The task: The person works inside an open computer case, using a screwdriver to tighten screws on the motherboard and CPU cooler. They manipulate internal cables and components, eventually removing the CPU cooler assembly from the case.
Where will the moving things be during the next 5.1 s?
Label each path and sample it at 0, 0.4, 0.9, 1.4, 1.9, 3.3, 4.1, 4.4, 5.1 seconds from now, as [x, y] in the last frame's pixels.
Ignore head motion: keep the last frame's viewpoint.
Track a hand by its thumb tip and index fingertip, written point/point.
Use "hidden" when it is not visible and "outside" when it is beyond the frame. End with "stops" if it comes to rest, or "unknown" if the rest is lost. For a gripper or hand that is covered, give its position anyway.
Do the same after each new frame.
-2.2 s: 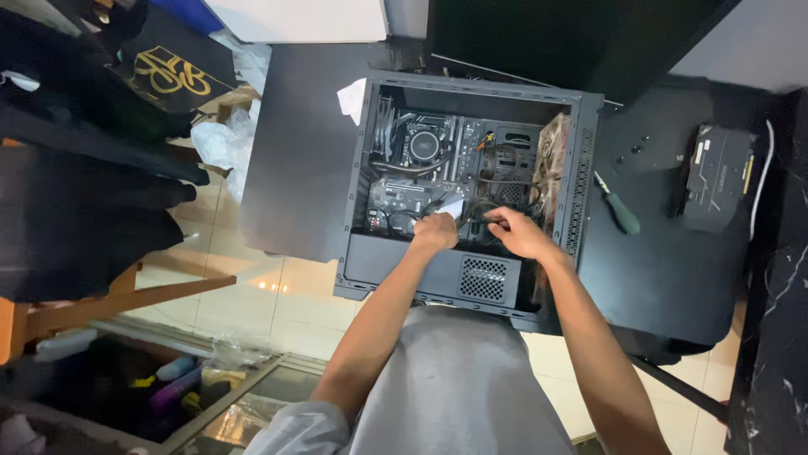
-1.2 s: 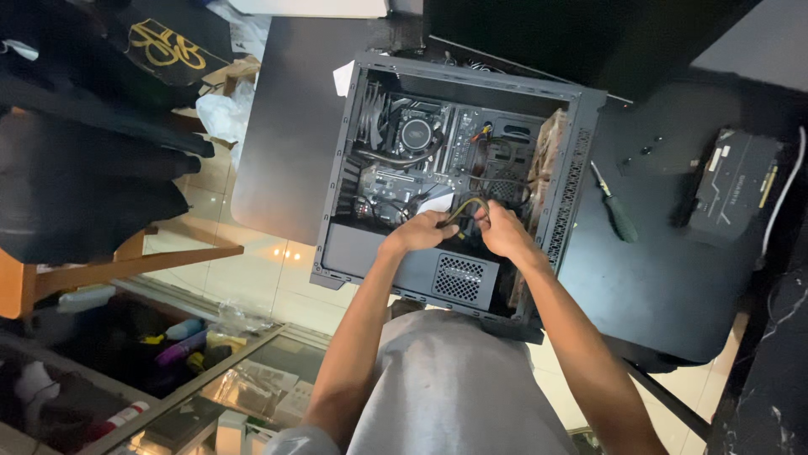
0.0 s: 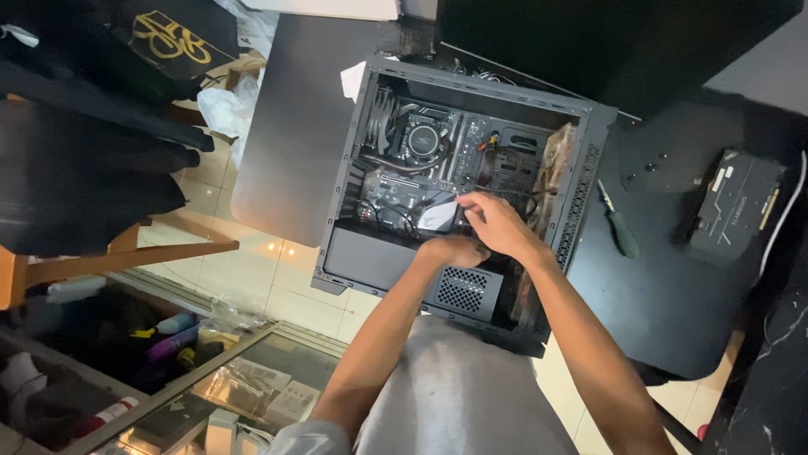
thin black cable: [395, 217] [395, 217] [395, 217] [395, 217] [395, 217] [394, 216] [423, 211] [423, 218] [412, 235]
left hand: [494, 254]/[481, 250] [479, 234]/[474, 220] [453, 236]/[451, 218] [448, 232]/[456, 219] [445, 239]/[453, 226] [441, 234]/[445, 221] [411, 230]/[407, 230] [420, 209]/[410, 243] [390, 234]/[381, 218]
right hand: [468, 213]/[457, 203] [461, 181]/[467, 185] [462, 169]/[465, 179] [462, 177]/[465, 180] [469, 188]/[474, 192] [481, 150]/[500, 144] [462, 211]/[455, 207] [445, 221]/[434, 217] [433, 235]/[433, 227]

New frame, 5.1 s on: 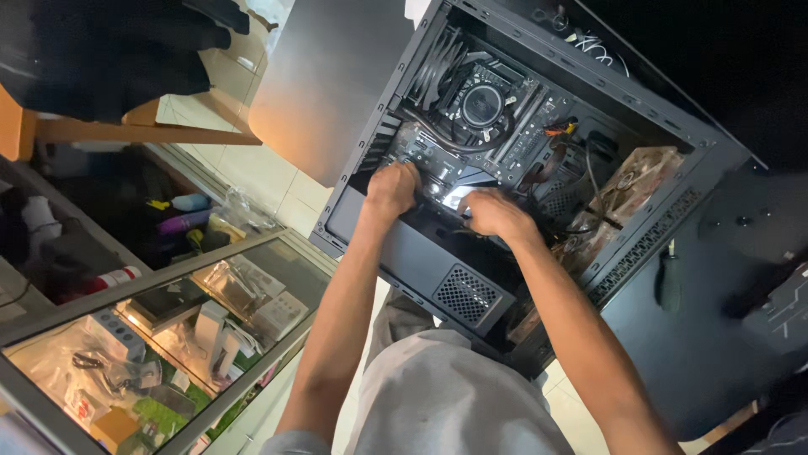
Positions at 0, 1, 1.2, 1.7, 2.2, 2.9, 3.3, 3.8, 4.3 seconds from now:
thin black cable: [437, 205] [418, 184] stops
left hand: [413, 200]/[409, 179] [387, 171]/[401, 142] [383, 177]/[391, 136] [395, 178]/[395, 169] [407, 193]/[401, 169] [389, 176]/[392, 178] [391, 172]/[393, 177] [391, 173]/[394, 178] [394, 176]/[397, 186]
right hand: [458, 222]/[461, 211] [430, 205]/[440, 201] [427, 203]/[437, 197] [432, 207]/[441, 205] [431, 203]/[439, 204] [435, 206]/[437, 203] [430, 204]/[437, 203] [426, 200]/[437, 194] [419, 207]/[433, 203]

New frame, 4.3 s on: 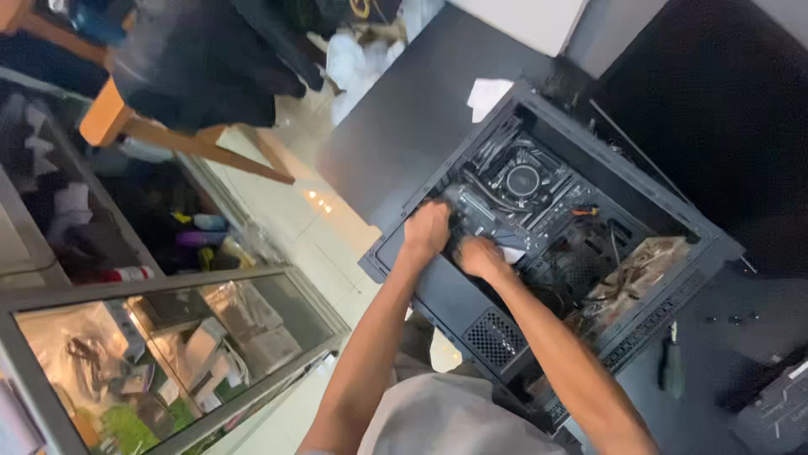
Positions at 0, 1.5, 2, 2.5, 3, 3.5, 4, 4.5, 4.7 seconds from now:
thin black cable: [456, 233] [486, 230] [486, 236] [460, 228] [469, 233] [468, 231] [468, 231] [461, 229] [458, 228]
left hand: [442, 220]/[443, 229] [445, 213]/[438, 220] [436, 211]/[430, 214] [450, 228]/[443, 234] [447, 231]/[447, 231] [449, 229]/[446, 226] [440, 228]/[441, 223] [435, 216]/[433, 213] [439, 217]/[440, 211]
right hand: [454, 253]/[465, 254] [529, 252]/[528, 264] [529, 263]/[532, 269] [464, 257]/[462, 237] [475, 259]/[480, 252] [472, 263]/[469, 247] [476, 258]/[473, 247] [482, 256]/[475, 245] [475, 251]/[465, 237]

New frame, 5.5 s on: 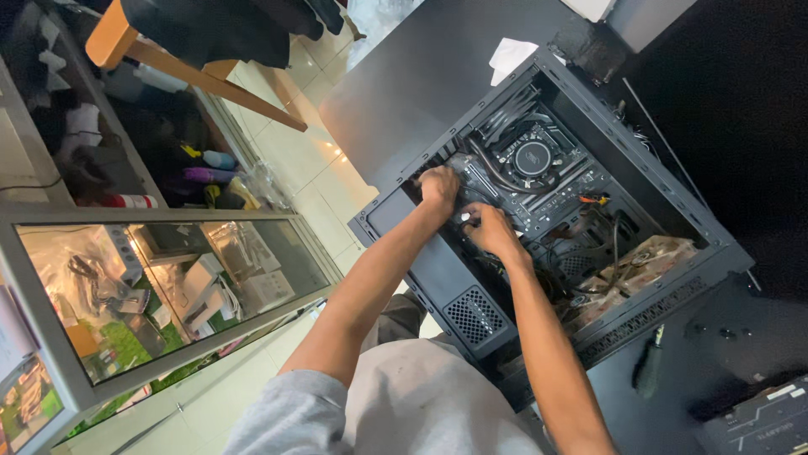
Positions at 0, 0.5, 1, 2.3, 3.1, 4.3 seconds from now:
thin black cable: [458, 209] [459, 207] [458, 205] [486, 216] [511, 231] [494, 247]
left hand: [443, 185]/[443, 187] [441, 188]/[439, 194] [445, 187]/[443, 189] [484, 223]/[486, 214] [496, 285]/[507, 275] [489, 267]/[492, 250]
right hand: [466, 228]/[463, 214] [466, 227]/[462, 213] [466, 229]/[463, 215] [493, 243]/[495, 231] [516, 275]/[515, 234] [496, 257]/[493, 267]

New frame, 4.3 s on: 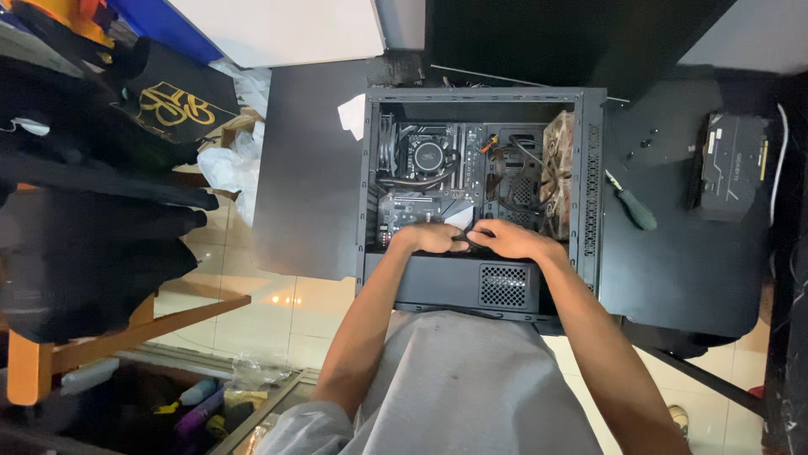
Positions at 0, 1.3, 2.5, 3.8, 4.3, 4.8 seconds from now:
green-handled screwdriver: [631, 202] [631, 202] [630, 188] [417, 161] [431, 174] [490, 149]
thin black cable: [462, 235] [483, 219] [449, 227] stops
left hand: [472, 245]/[463, 236] [482, 232]/[479, 210] [636, 200]/[643, 189] [347, 156]/[356, 148] [366, 144]/[369, 127] [439, 185]/[443, 186]
right hand: [470, 232]/[475, 243] [497, 221]/[496, 211] [636, 193]/[643, 187] [423, 159]/[431, 144] [427, 179]/[430, 203] [494, 159]/[498, 138]

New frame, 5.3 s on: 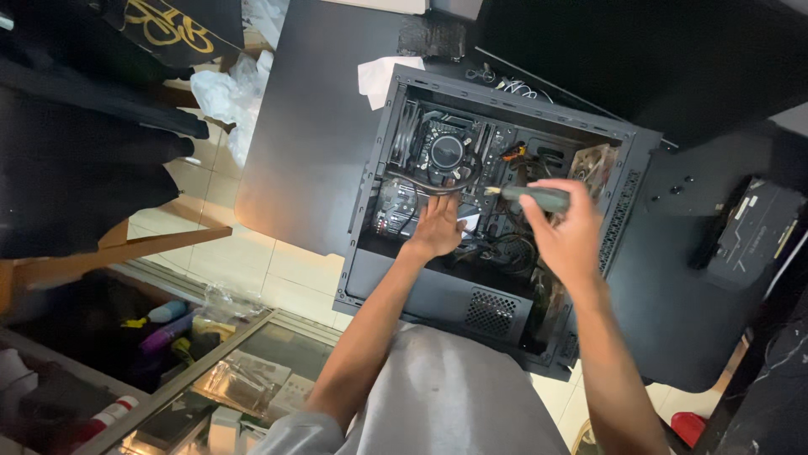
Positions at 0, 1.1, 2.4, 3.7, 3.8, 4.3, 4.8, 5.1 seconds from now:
green-handled screwdriver: [520, 195] [484, 181] [463, 166] [474, 181] [479, 172] [501, 190] [556, 200] [533, 152]
left hand: [465, 223]/[457, 190] [458, 214]/[447, 208] [453, 194]/[438, 195] [451, 190]/[456, 179] [450, 192]/[455, 181] [450, 191]/[456, 180] [457, 193]/[459, 185] [448, 190]/[438, 183]
right hand: [520, 199]/[535, 187] [476, 183]/[490, 173] [454, 171]/[460, 156] [468, 189]/[472, 169] [470, 174]/[485, 167] [489, 184]/[499, 176] [576, 204]/[585, 200] [541, 146]/[550, 137]

